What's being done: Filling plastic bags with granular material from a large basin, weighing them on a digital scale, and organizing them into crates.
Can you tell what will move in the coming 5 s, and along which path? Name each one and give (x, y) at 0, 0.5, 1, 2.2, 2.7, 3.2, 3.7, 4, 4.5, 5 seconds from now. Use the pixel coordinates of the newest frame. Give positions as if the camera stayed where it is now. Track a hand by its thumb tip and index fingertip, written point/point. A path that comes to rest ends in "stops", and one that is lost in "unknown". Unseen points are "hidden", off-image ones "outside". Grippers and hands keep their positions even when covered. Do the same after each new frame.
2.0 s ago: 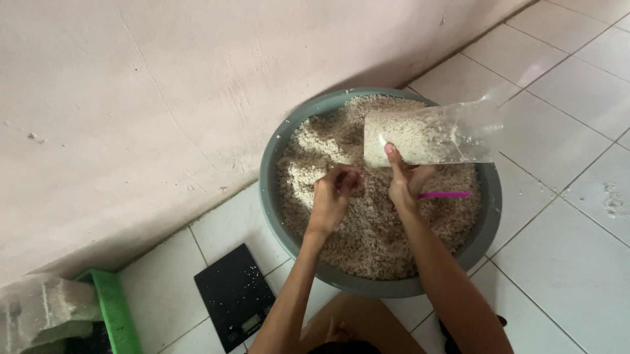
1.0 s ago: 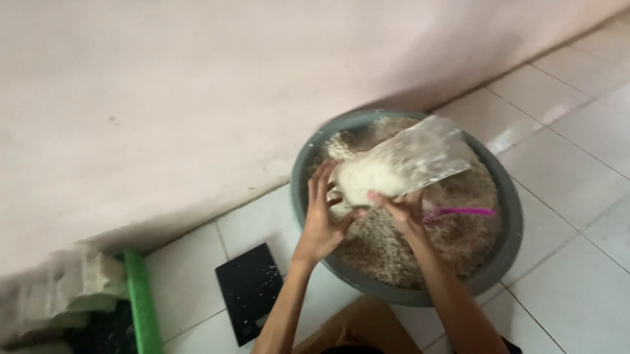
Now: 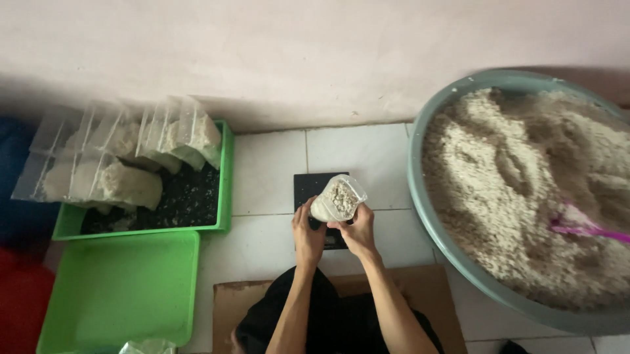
left hand: (329, 223)/(317, 198) (331, 222)/(313, 200) (337, 222)/(311, 199) (282, 219)/(290, 200) (308, 219)/(310, 203) (309, 215)/(311, 202) (326, 222)/(312, 200) (314, 221)/(300, 200) (298, 218)/(292, 206) (300, 218)/(298, 208)
right hand: (321, 224)/(336, 202) (332, 217)/(342, 194) (358, 209)/(361, 191) (411, 196)/(400, 201) (561, 204)/(558, 191) (438, 199)/(439, 180) (337, 234)/(361, 196) (338, 235)/(363, 191) (350, 222)/(361, 198) (352, 220)/(357, 201)

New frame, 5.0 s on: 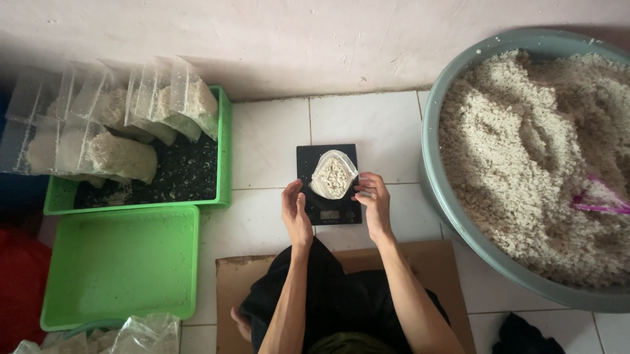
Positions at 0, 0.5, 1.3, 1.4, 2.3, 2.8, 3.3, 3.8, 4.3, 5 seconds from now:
pink plastic scoop: (602, 202) (602, 202) (594, 200) (601, 204) (628, 193) (615, 193) (578, 186) (536, 173) (378, 161) (354, 149)
left hand: (300, 192)/(298, 182) (313, 195)/(302, 180) (324, 193)/(316, 178) (325, 193)/(317, 179) (325, 194)/(319, 181) (325, 194)/(321, 182) (326, 194)/(322, 182) (320, 195)/(316, 182) (323, 207)/(313, 180) (314, 202)/(311, 179)
right hand: (354, 195)/(360, 174) (362, 186)/(361, 178) outside outside outside outside outside (613, 195)/(617, 205) (415, 162)/(424, 161) (374, 150)/(362, 141)

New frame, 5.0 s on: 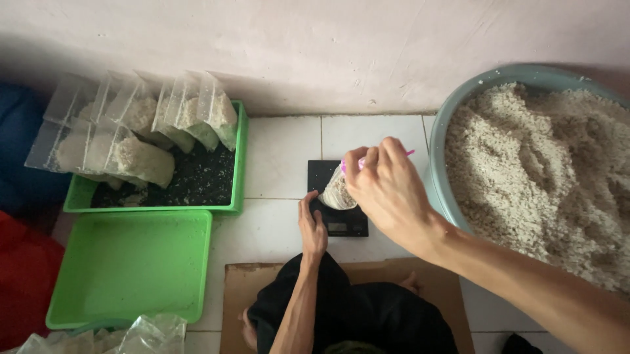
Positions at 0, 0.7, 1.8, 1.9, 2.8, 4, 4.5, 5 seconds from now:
pink plastic scoop: (360, 163) (364, 173) (593, 206) (599, 211) (604, 201) stops
left hand: (318, 213)/(317, 191) (317, 210)/(315, 192) (312, 204)/(299, 194) (314, 205)/(299, 197) outside outside (593, 200)/(596, 151) (338, 200)/(339, 181)
right hand: (380, 162)/(370, 154) (401, 170)/(390, 151) outside outside outside/(628, 173) outside outside/(621, 122) (375, 197)/(376, 174)

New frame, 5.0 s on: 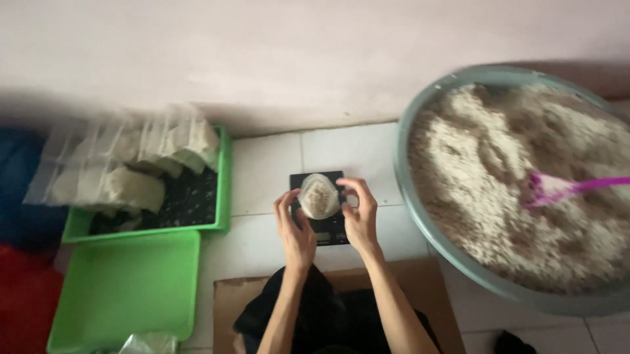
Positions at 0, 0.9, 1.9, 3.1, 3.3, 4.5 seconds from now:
left hand: (304, 207)/(302, 188) (293, 196)/(300, 192) (310, 197)/(310, 189) (324, 197)/(315, 199) (323, 196)/(315, 198) (307, 199)/(306, 198)
right hand: (340, 201)/(337, 179) (341, 184)/(337, 189) (332, 189)/(329, 190) (344, 187)/(340, 191) (345, 187)/(339, 192) (334, 192)/(329, 198)

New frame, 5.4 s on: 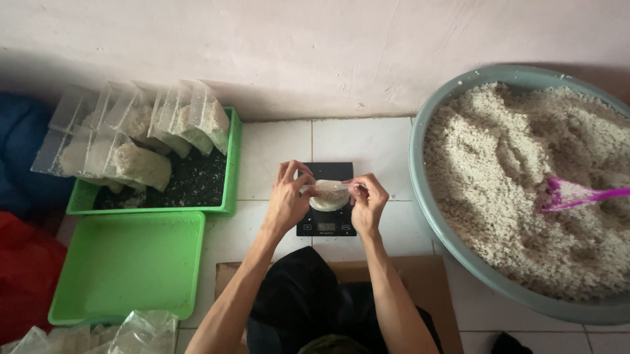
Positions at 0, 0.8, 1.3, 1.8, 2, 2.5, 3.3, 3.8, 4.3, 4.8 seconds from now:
clear plastic bag of granules: (329, 195) (335, 195) (341, 194) (341, 195) (340, 196) (327, 196) (327, 193) (327, 192) (327, 194) (243, 166)
left hand: (321, 191)/(312, 190) (336, 191)/(326, 187) (341, 188)/(337, 184) (337, 183)/(338, 183) (335, 184)/(338, 183) (324, 195)/(313, 183) (310, 188)/(301, 187) (317, 198)/(307, 183) (336, 212)/(323, 184) (266, 182)/(247, 162)
right hand: (348, 182)/(349, 189) (341, 185)/(341, 187) (348, 181)/(346, 184) (349, 181)/(344, 185) (347, 181)/(344, 185) (343, 187)/(345, 182) (352, 182)/(350, 192) (364, 185)/(357, 181) (373, 183)/(364, 183) (358, 180)/(350, 184)

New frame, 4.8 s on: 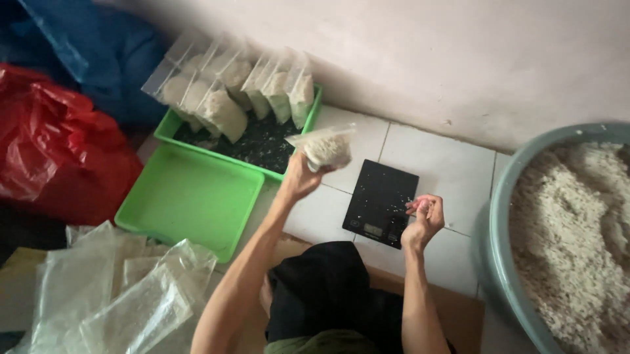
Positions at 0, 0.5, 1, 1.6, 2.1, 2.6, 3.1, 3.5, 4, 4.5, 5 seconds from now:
clear plastic bag of granules: (325, 148) (267, 129) (226, 115) (233, 116) (235, 124) stops
empty clear plastic bag: (148, 303) (148, 303) (148, 303) (148, 303) (148, 303) (148, 303) (140, 318) (229, 225) (383, 192) (407, 217) (415, 225)
left hand: (340, 170)/(328, 146) (290, 143)/(268, 128) (244, 130)/(220, 128) (256, 129)/(221, 132) (237, 173)/(211, 166) (194, 319)/(160, 260) (160, 332)/(146, 268) (276, 254)/(282, 202) (377, 242)/(426, 208) (416, 257)/(404, 167) (428, 262)/(428, 194)
right hand: (429, 199)/(418, 200) (415, 198)/(408, 200) (400, 197)/(396, 200) (394, 197)/(389, 203) (388, 203)/(384, 208) (385, 212)/(383, 209) (383, 214)/(380, 213) (372, 219)/(365, 215) (426, 221)/(427, 215) (422, 229)/(424, 218) (406, 229)/(405, 213)

